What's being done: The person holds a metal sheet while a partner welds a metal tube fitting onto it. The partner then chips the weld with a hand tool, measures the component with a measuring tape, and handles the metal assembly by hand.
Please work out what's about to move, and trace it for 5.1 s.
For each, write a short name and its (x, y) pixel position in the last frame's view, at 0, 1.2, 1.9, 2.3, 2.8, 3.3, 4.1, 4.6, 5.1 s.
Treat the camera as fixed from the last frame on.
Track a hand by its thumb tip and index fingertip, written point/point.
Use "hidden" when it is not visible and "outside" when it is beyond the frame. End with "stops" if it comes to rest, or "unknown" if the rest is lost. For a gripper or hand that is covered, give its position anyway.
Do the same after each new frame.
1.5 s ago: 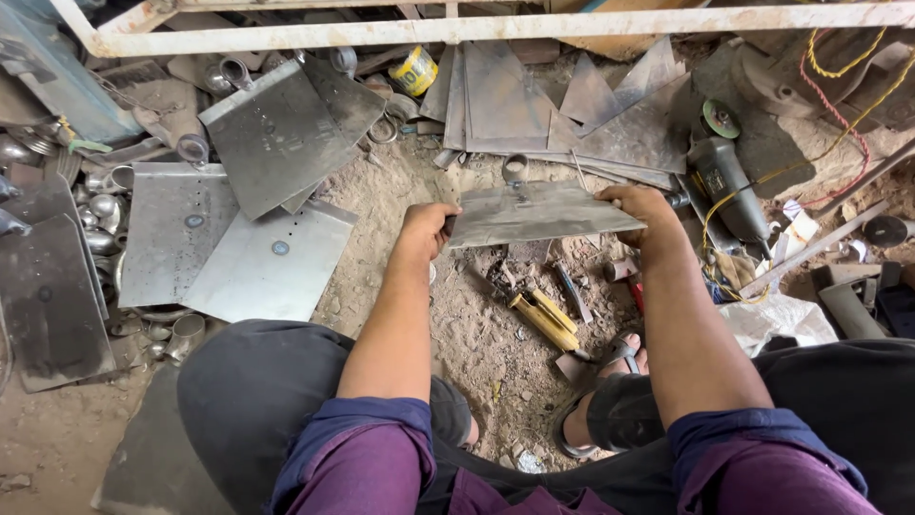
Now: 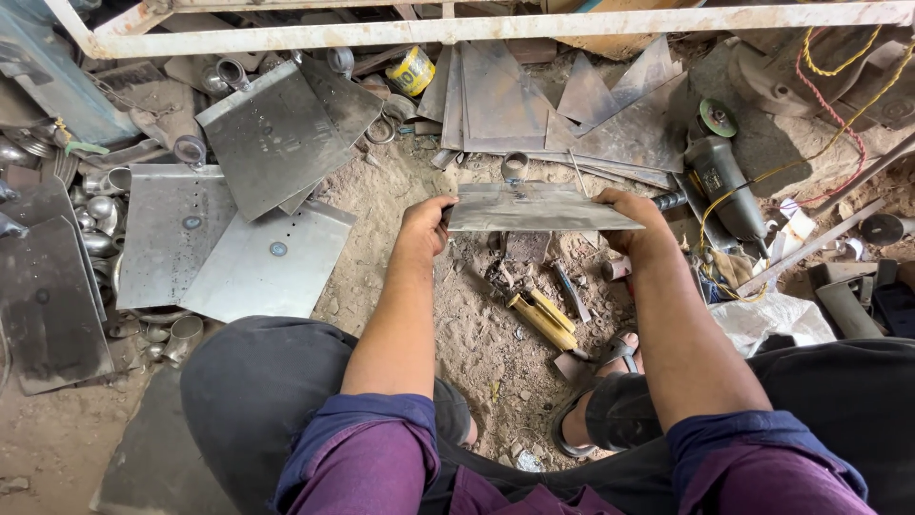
metal sheet with welded tube ring: (538, 207) (536, 222) (520, 244) (521, 244) (520, 245) (513, 245) (508, 246) stops
flat steel chisel: (572, 292) (572, 292) hidden hidden hidden hidden hidden (599, 262) (540, 231)
left hand: (452, 197)/(451, 202) (452, 210)/(451, 213) (461, 227)/(452, 230) (461, 226)/(457, 227) (458, 230)/(454, 230) (454, 224)/(448, 225) stops
right hand: (600, 194)/(600, 200) (594, 198)/(589, 198) (552, 254)/(578, 236) (534, 266)/(584, 232) (556, 238)/(581, 234) (634, 249)/(632, 262) (582, 302)/(584, 300) (590, 280)/(592, 270) (533, 239)/(544, 233)

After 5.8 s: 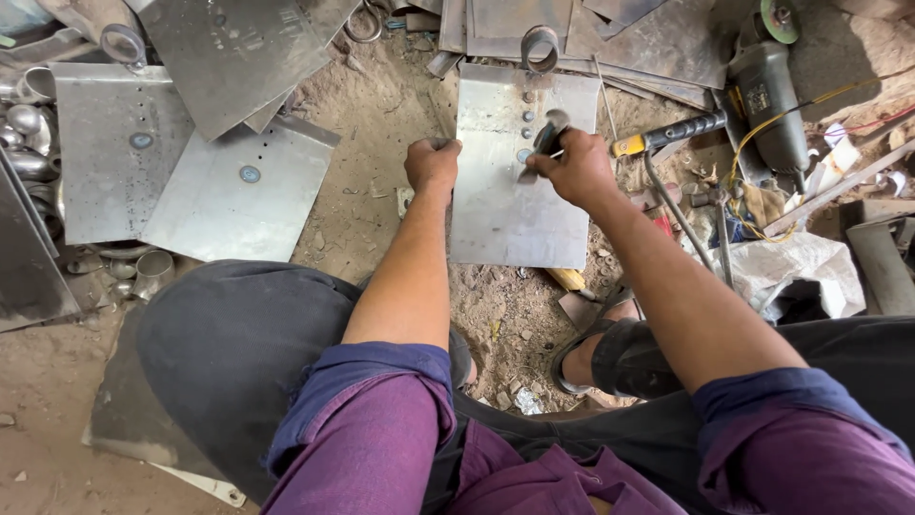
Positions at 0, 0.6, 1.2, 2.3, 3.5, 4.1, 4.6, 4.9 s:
metal sheet with welded tube ring: (523, 166) (527, 164) (527, 166) (530, 165) (528, 168) (525, 169) (530, 167) (545, 150)
flat steel chisel: (543, 146) (563, 155) (512, 198) (649, 224) (638, 164) (648, 203) (619, 217) (600, 226)
left hand: (460, 145)/(455, 149) (457, 145)/(448, 149) (462, 142)/(454, 147) (466, 145)/(458, 149) (462, 144)/(456, 147) (461, 145)/(456, 148) (465, 143)/(459, 147) (461, 118)/(451, 122)
right hand: (532, 161)/(545, 161) (532, 171)/(542, 172) (501, 205)/(512, 199) (625, 216)/(655, 216) (602, 162)/(607, 159) (638, 183)/(640, 190) (601, 180)/(598, 189) (612, 157)/(604, 161)

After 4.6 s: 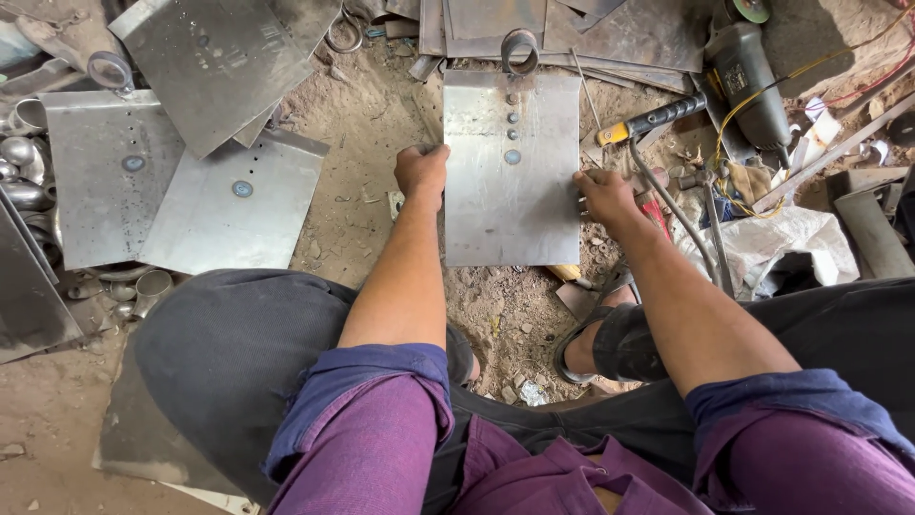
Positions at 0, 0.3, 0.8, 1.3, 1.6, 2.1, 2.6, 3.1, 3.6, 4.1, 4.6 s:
metal sheet with welded tube ring: (512, 167) (524, 149) (523, 115) (524, 109) (522, 112) (520, 106) (525, 107) (522, 111) (513, 161) (506, 171) (515, 164)
left hand: (447, 149)/(442, 153) (441, 125)/(432, 130) (430, 117)/(424, 125) (431, 109)/(428, 114) (431, 108)/(425, 114) (430, 102)/(425, 109) (430, 103)/(422, 110) (430, 108)/(423, 114) (442, 154)/(439, 157) (457, 164)/(443, 175) (460, 161)/(446, 179)
right hand: (582, 175)/(580, 184) (589, 151)/(582, 156) (601, 100)/(599, 109) (602, 88)/(603, 98) (602, 94)/(604, 104) (600, 86)/(602, 96) (603, 90)/(603, 99) (598, 96)/(597, 105) (579, 163)/(572, 169) (562, 186)/(560, 186) (560, 155)/(583, 166)

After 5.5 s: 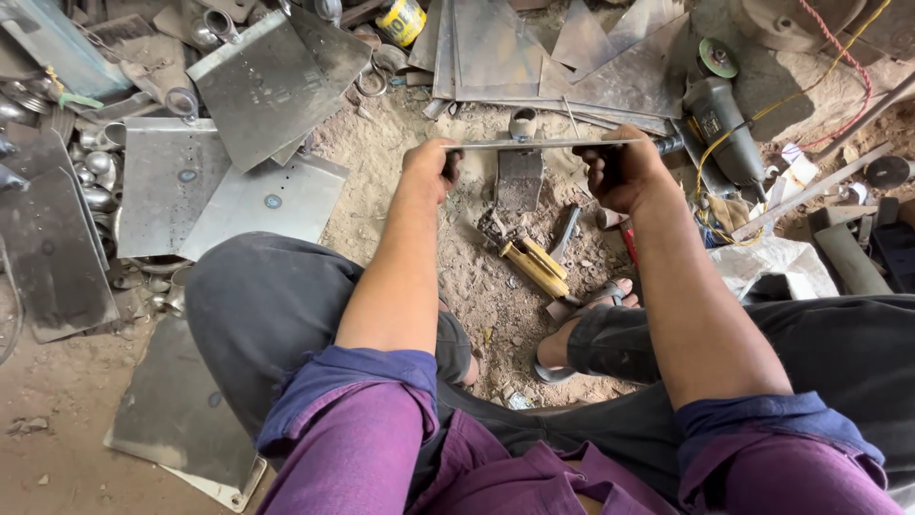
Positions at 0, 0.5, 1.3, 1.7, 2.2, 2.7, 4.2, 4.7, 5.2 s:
metal sheet with welded tube ring: (535, 145) (535, 146) (516, 57) (481, 86) (448, 94) (439, 172) (466, 173) stops
left hand: (453, 149)/(458, 152) (452, 151)/(456, 153) (438, 57)/(414, 59) (421, 50)/(397, 65) (433, 37)/(400, 54) (461, 105)/(436, 103) (478, 117)/(454, 112) stops
right hand: (601, 137)/(585, 150) (603, 140)/(582, 151) (587, 84)/(587, 113) (526, 152)/(525, 180) (466, 214)/(478, 189) (454, 235)/(441, 240) (603, 267)/(602, 262) (698, 257)/(709, 253) (703, 269)/(712, 269)

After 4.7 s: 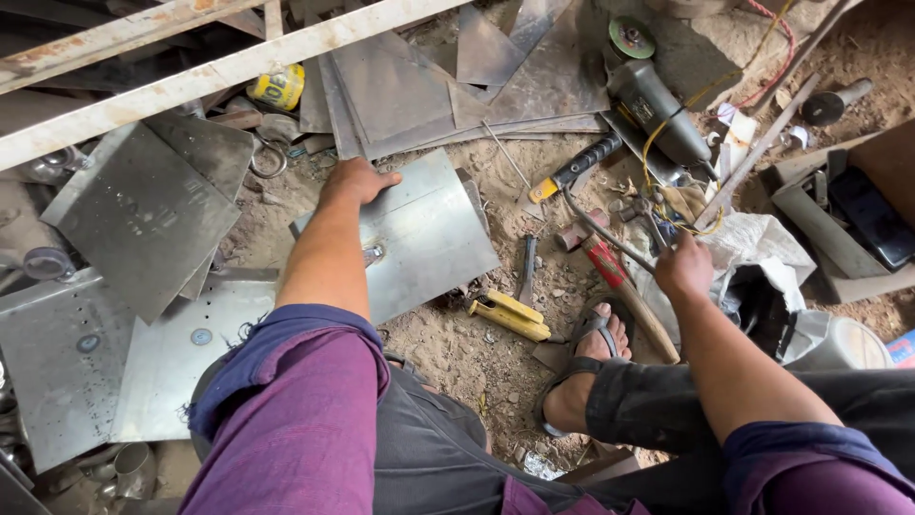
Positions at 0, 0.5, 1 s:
small metal-handled hammer: (659, 240) (657, 239) (617, 229)
right hand: (661, 247)/(671, 240) (671, 256)/(680, 253) (643, 253)/(654, 246)

